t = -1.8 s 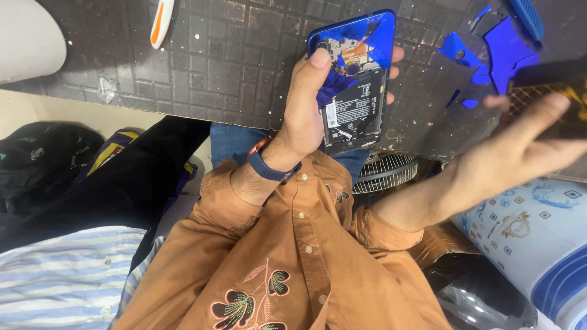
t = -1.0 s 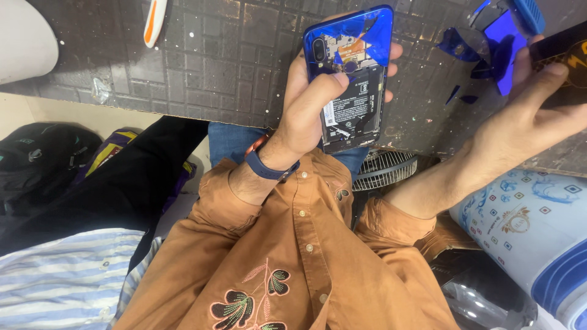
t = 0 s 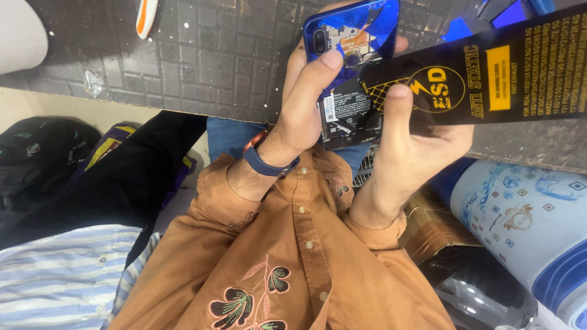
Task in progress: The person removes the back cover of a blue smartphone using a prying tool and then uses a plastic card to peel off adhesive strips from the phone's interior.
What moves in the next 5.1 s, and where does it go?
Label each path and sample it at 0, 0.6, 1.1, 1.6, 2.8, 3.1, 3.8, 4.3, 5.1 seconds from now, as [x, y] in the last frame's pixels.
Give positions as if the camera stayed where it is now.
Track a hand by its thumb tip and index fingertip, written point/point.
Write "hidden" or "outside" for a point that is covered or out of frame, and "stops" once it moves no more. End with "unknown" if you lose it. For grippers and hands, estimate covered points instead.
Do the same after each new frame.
blue smartphone with broken back: [351, 73] [353, 74] [355, 66] [357, 66] [357, 68] [360, 70] [363, 56] [363, 63] [365, 63]
black and yellow ESD plastic card: [491, 78] [488, 83] [477, 75] [465, 84] [558, 87] [502, 63] [482, 42] [456, 65] [437, 89]
left hand: [333, 56]/[370, 22] [336, 60]/[367, 17] [338, 66]/[367, 15] [330, 53]/[368, 15] [304, 14]/[382, 20] [320, 16]/[392, 34] [330, 7]/[377, 20] [332, 3]/[381, 19] [334, 12]/[379, 42]
right hand: [399, 79]/[418, 72] [397, 83]/[409, 82] [386, 88]/[411, 72] [376, 96]/[397, 81] [541, 90]/outside [399, 87]/[420, 81] [391, 61]/[418, 52] [399, 52]/[400, 48] [398, 47]/[397, 39]

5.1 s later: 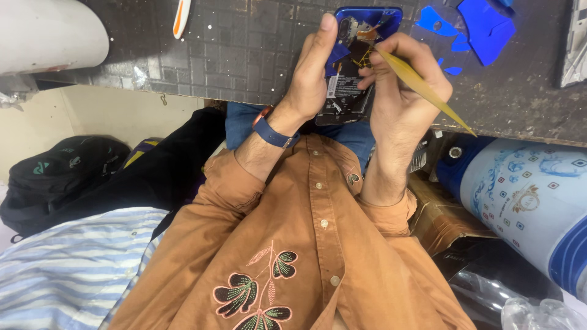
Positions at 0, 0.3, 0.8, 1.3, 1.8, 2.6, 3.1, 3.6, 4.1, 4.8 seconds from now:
blue smartphone with broken back: [354, 66] [352, 66] [347, 70] [350, 70] [349, 69] [349, 68] [348, 65] [349, 63] [347, 55] [341, 45]
black and yellow ESD plastic card: [417, 84] [413, 85] [433, 46] [438, 63] [440, 70] [423, 93] [509, 31] [533, 32] [529, 37] [529, 37]
left hand: [323, 24]/[366, 49] [321, 24]/[366, 35] [321, 28]/[358, 52] [319, 30]/[361, 43] [317, 31]/[356, 41] [339, 47]/[373, 35] [324, 44]/[371, 27] [316, 36]/[368, 17] [301, 34]/[363, 21] [301, 31]/[363, 27]
right hand: [380, 50]/[379, 44] [378, 52]/[379, 45] [370, 55]/[380, 52] [371, 59]/[380, 52] [370, 60]/[375, 59] [356, 68]/[366, 63] [426, 73]/[485, 52] [508, 66]/[584, 62] [320, 68]/[339, 56] [316, 67]/[326, 68]

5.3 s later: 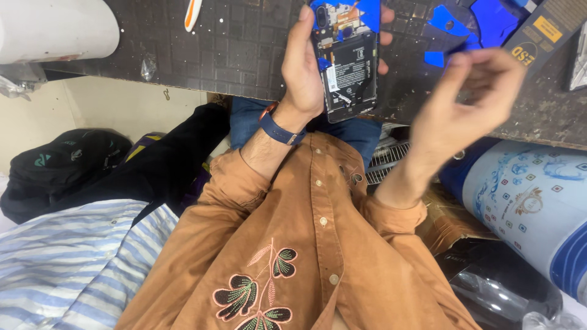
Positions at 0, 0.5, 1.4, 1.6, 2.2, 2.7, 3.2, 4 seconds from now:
black and yellow ESD plastic card: [547, 29] [547, 29] [577, 97] [521, 61] [445, 42] [435, 38] [429, 38] [398, 69]
left hand: [301, 10]/[368, 7] [299, 7]/[369, 4] [306, 9]/[377, 6] [306, 9]/[379, 4] [311, 34]/[330, 13] [311, 30]/[336, 13] [324, 43]/[331, 16] [317, 34]/[334, 3]
right hand: [461, 49]/[468, 57] [538, 60]/outside outside [462, 85]/[493, 66] [379, 65]/[400, 50] [378, 66]/[402, 49] [378, 60]/[397, 49] [379, 56]/[390, 52]

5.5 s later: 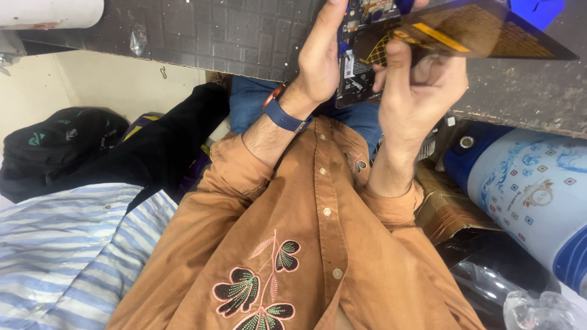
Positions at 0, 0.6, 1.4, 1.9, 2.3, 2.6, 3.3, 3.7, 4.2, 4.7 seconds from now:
blue smartphone with broken back: [358, 44] [365, 42] [350, 43] [346, 45] [344, 48] [344, 47] [344, 46] [347, 51] [344, 45] [341, 50]
black and yellow ESD plastic card: [449, 37] [449, 44] [438, 18] [417, 21] [417, 25] [420, 26] [408, 24] [415, 22] [411, 16] [377, 49]
left hand: [336, 30]/outside outside outside [318, 6]/[360, 14] [317, 9]/[359, 11] [330, 33]/[344, 4] [344, 43]/[332, 5] [349, 41]/[338, 1] [344, 40]/outside [339, 37]/[361, 9]
right hand: [396, 42]/[421, 26] [459, 67]/[448, 46] [387, 50]/[400, 39] [373, 46]/[407, 20] [364, 49]/[386, 38] [363, 48]/[384, 35] [356, 45]/[364, 38] [359, 42]/[366, 39] [342, 53]/[358, 44] [341, 61]/[358, 50]

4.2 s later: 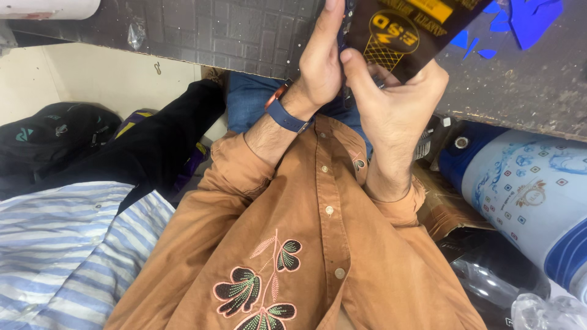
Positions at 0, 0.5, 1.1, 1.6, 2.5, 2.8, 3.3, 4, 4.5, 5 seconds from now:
blue smartphone with broken back: [346, 44] [343, 49] [343, 37] [361, 29] [350, 48] [355, 50] [357, 48] [378, 82] [404, 20] outside
black and yellow ESD plastic card: [417, 16] [383, 50] [406, 37] [320, 138] [572, 60] outside [566, 38] [474, 7] [569, 21] [527, 75]
left hand: [345, 39]/outside [342, 36]/[363, 8] [325, 16]/[383, 16] [308, 11]/[372, 15] outside outside outside outside/[408, 39] [357, 67]/outside outside
right hand: [346, 53]/[362, 45] [345, 62]/[363, 51] [345, 64]/[363, 51] [343, 67]/[360, 59] [549, 49]/[568, 38] outside outside [438, 25]/outside [500, 27]/[488, 0] [431, 65]/[448, 42]

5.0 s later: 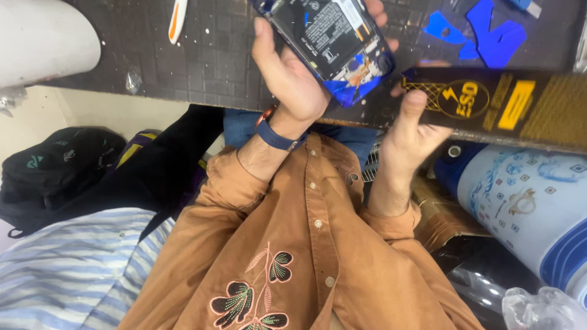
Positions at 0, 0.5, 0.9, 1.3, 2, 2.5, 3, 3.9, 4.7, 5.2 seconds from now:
blue smartphone with broken back: [328, 39] outside outside outside outside outside outside outside outside outside
black and yellow ESD plastic card: [514, 105] [540, 85] [509, 53] outside outside outside outside outside outside outside
left hand: [256, 21]/[352, 3] outside outside outside outside outside outside outside outside outside
right hand: [418, 94]/[435, 70] [455, 56]/[460, 55] [423, 60]/[426, 57] outside/[473, 2] outside outside outside [533, 21]/[540, 8] [497, 10]/[492, 5] outside/[425, 0]

